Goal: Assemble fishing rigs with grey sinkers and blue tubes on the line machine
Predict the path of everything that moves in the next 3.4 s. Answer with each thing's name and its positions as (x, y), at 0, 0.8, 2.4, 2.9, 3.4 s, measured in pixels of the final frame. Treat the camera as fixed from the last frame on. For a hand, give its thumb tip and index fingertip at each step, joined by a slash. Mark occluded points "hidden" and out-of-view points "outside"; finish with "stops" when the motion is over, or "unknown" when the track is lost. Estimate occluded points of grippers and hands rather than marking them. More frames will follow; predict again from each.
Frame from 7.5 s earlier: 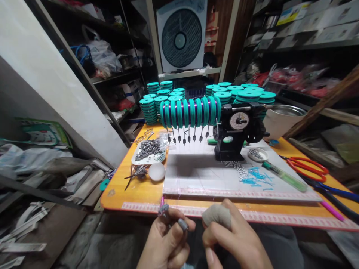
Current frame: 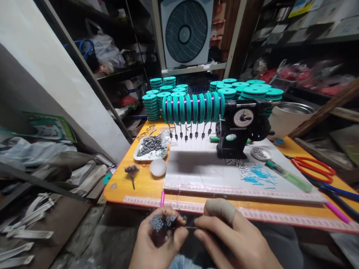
bunch of small grey-blue beads on wires: (157, 223) hidden hidden hidden (170, 220)
thin dark wire bunch: (175, 221) (152, 186) stops
right hand: (203, 230)/(196, 223) (192, 220)/(185, 221) (205, 219)/(197, 223) (204, 222)/(197, 224) (206, 225)/(202, 233)

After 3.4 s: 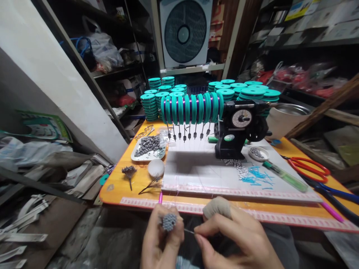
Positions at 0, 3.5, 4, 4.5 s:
bunch of small grey-blue beads on wires: (168, 222) hidden hidden (180, 224)

